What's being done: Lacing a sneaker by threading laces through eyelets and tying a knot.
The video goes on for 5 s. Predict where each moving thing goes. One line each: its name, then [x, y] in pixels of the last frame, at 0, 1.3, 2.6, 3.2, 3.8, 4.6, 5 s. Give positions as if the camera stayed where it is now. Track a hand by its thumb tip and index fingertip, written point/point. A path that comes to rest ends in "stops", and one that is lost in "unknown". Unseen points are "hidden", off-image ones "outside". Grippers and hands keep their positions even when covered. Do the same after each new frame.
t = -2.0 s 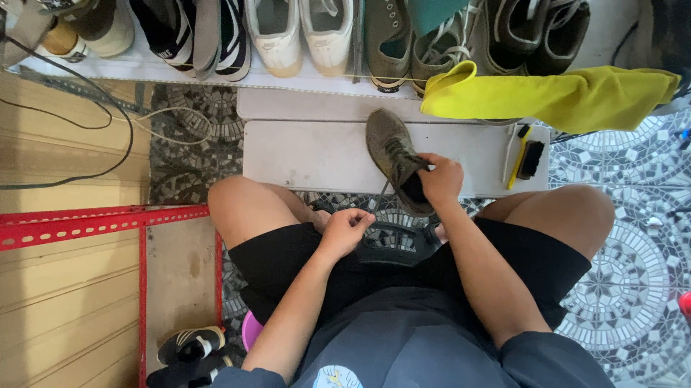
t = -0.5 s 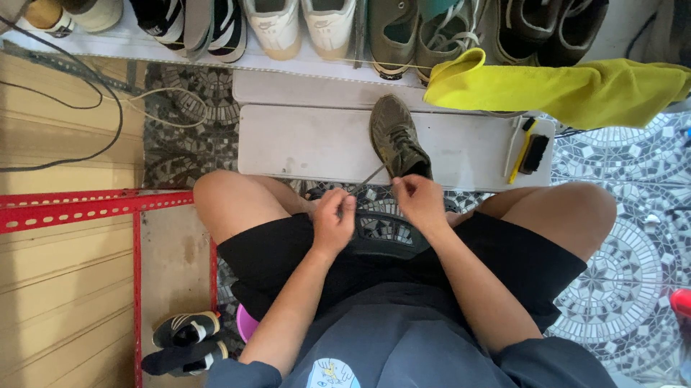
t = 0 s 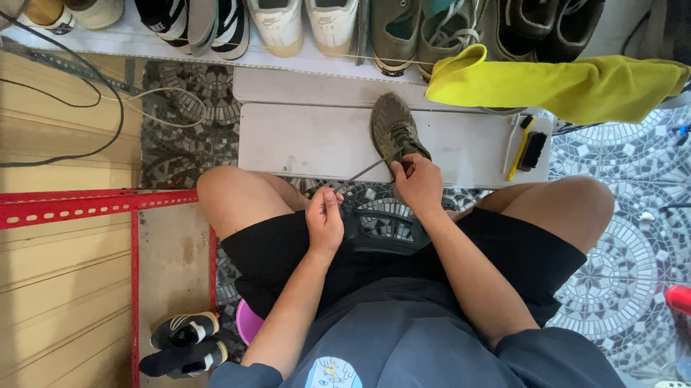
olive green Hoka sneaker: [396, 136] [404, 155] [406, 157] [397, 168] [399, 161] stops
dark olive shoelace: [365, 171] [366, 187] [333, 179] [320, 181] [332, 181] [351, 177] [363, 187]
left hand: [328, 192]/[341, 203] [306, 218]/[310, 228] [248, 209]/[244, 198] [234, 200]/[233, 194] [258, 196]/[257, 191] [276, 198]/[281, 195] [285, 196]/[292, 197]
right hand: [395, 163]/[404, 163] [431, 160]/[431, 171] [422, 163]/[425, 175] [419, 173]/[417, 180] [425, 170]/[424, 178] [423, 165]/[419, 165] [422, 171]/[417, 175]

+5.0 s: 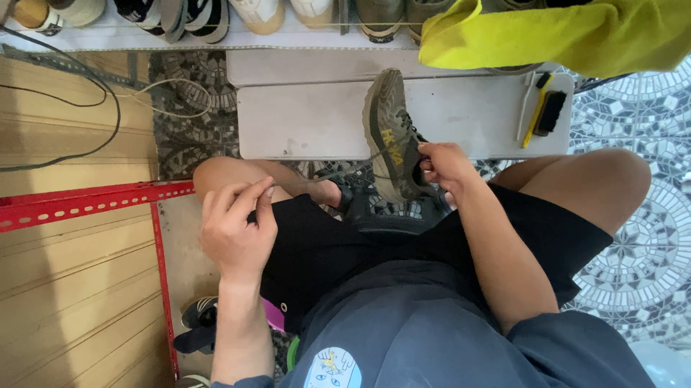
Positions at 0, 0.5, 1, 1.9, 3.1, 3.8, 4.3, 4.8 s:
olive green Hoka sneaker: [394, 136] [391, 136] [392, 137] [380, 134] [383, 131] [384, 129] [382, 133] [377, 137]
dark olive shoelace: [345, 168] [345, 164] [326, 163] [400, 192] [342, 130] [388, 136] [332, 135] [359, 171]
left hand: [265, 183]/[271, 184] [267, 192]/[271, 187] [242, 191]/[248, 190] [377, 236]/[375, 250] [294, 143]/[298, 144] [380, 167]/[365, 163] [278, 162]/[299, 161] [345, 239]/[343, 258]
right hand: [421, 145]/[417, 150] [417, 137]/[416, 146] [412, 141]/[413, 149] [391, 132]/[396, 142] [414, 111]/[387, 136] [408, 116]/[389, 140] [377, 154]/[384, 148] [381, 148]/[386, 148]

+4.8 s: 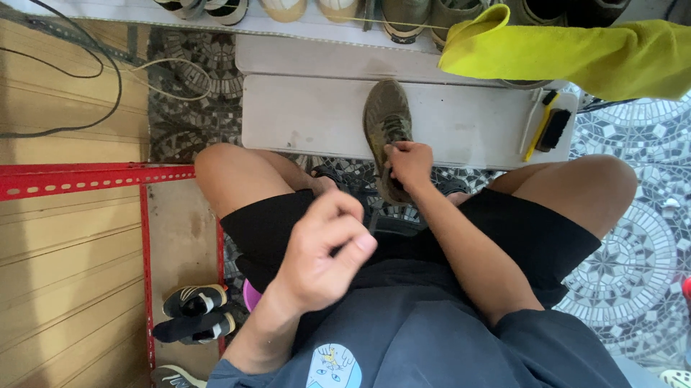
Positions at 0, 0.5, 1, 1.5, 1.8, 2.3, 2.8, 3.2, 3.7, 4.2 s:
olive green Hoka sneaker: [388, 136] [404, 136] [405, 134] [419, 129] [412, 136] [418, 115] [420, 118] [425, 121] [421, 121] [401, 126]
dark olive shoelace: [387, 167] [411, 197] [417, 203] [400, 176] [379, 171] [351, 169] [442, 225] [416, 200] [389, 181] [410, 166]
left hand: [368, 235]/[362, 254] [394, 265]/[394, 263] [395, 274]/[400, 273] [334, 211]/[338, 203] [282, 205]/[283, 186] [238, 182]/[258, 170] [454, 326]/[474, 296] [359, 227]/[377, 200] [312, 177]/[312, 163] [392, 158]/[389, 152]
right hand: [391, 148]/[394, 147] [417, 141]/[415, 146] [427, 135]/[425, 151] [449, 130]/[447, 148] [436, 146]/[437, 162] [435, 155]/[429, 158] [433, 146]/[428, 153] [453, 146]/[443, 167] [457, 152]/[437, 171] [426, 152]/[418, 164]

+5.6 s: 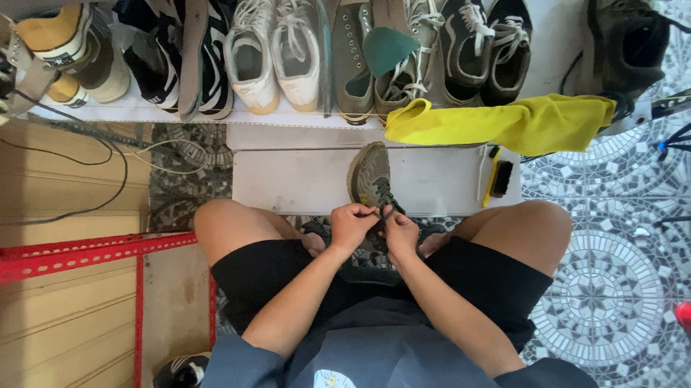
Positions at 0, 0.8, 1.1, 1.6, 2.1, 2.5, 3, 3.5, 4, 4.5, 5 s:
olive green Hoka sneaker: [374, 188] [360, 189] [357, 190] [354, 192] [352, 191] [370, 201] [367, 200] [369, 199] [368, 195] stops
dark olive shoelace: [382, 208] [368, 205] [368, 208] [366, 205] [363, 205] [372, 209] [368, 212] [369, 203] [368, 197] [367, 204] [365, 202]
left hand: [377, 213]/[375, 208] [368, 215]/[363, 219] [368, 214]/[358, 224] [363, 209]/[360, 206] [361, 211]/[360, 208] [366, 216]/[366, 211] [364, 216]/[365, 215] [360, 209]/[364, 207] [359, 205]/[362, 204] [364, 214]/[356, 211] [360, 212]/[355, 202]
right hand: [386, 205]/[380, 214] [370, 208]/[370, 211] [371, 209]/[366, 220] [376, 208]/[369, 214] [371, 213]/[370, 210] [371, 219]/[372, 215] [370, 218]/[370, 220] [371, 208]/[369, 215] [374, 203]/[377, 205] [376, 203]/[377, 205] [367, 207]/[371, 208]

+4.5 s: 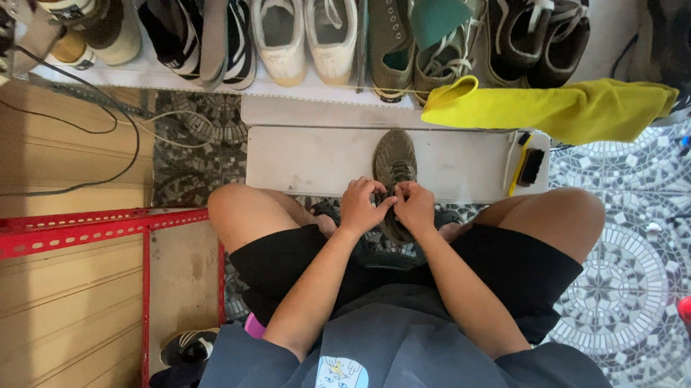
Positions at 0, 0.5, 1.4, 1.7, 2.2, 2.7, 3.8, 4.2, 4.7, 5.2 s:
olive green Hoka sneaker: [395, 176] [395, 172] [406, 174] [407, 179] [409, 180] [411, 176] [413, 182] [412, 181] [401, 178] [397, 176]
dark olive shoelace: [394, 185] [392, 184] [399, 186] [406, 188] [411, 189] [401, 184] [408, 194] [416, 207] [420, 199] [414, 187]
left hand: [394, 196]/[384, 193] [388, 194]/[382, 183] [386, 195]/[377, 178] [386, 195]/[379, 182] [389, 195]/[385, 184] [388, 197]/[391, 183] [391, 201]/[390, 184] [390, 201]/[388, 183] [384, 195]/[373, 171] [375, 181]/[370, 172]
right hand: [402, 185]/[402, 187] [394, 189]/[397, 190] [407, 192]/[409, 194] [419, 197]/[422, 200] [427, 204]/[427, 203] [402, 188]/[406, 189] [418, 206]/[422, 210] [433, 218]/[440, 223] [439, 206]/[440, 212] [435, 189]/[430, 192]

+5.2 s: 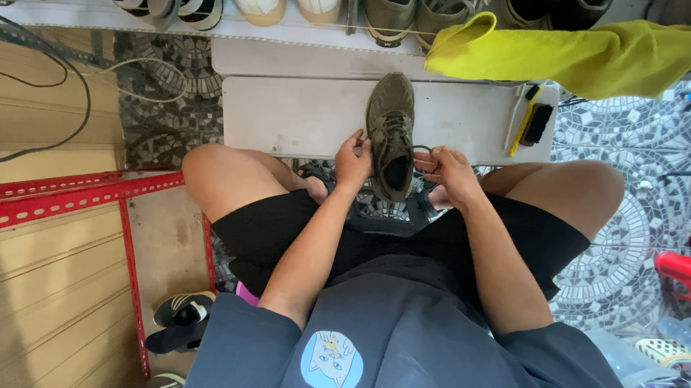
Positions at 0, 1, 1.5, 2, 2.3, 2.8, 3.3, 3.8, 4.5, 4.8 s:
left hand: [367, 141]/[362, 131] [368, 137]/[366, 136] [357, 133]/[352, 136] [356, 129]/[349, 139] [350, 133]/[351, 132] [361, 135]/[363, 140] [364, 132]/[359, 128] [351, 138]/[350, 133] [361, 136]/[362, 143] [350, 130]/[359, 137]
right hand: [434, 150]/[427, 154] [450, 132]/[452, 136] [454, 134]/[455, 138] [454, 135]/[454, 139] [452, 137]/[454, 144] [451, 126]/[451, 133] [451, 123]/[451, 130] [455, 132]/[458, 138] stops

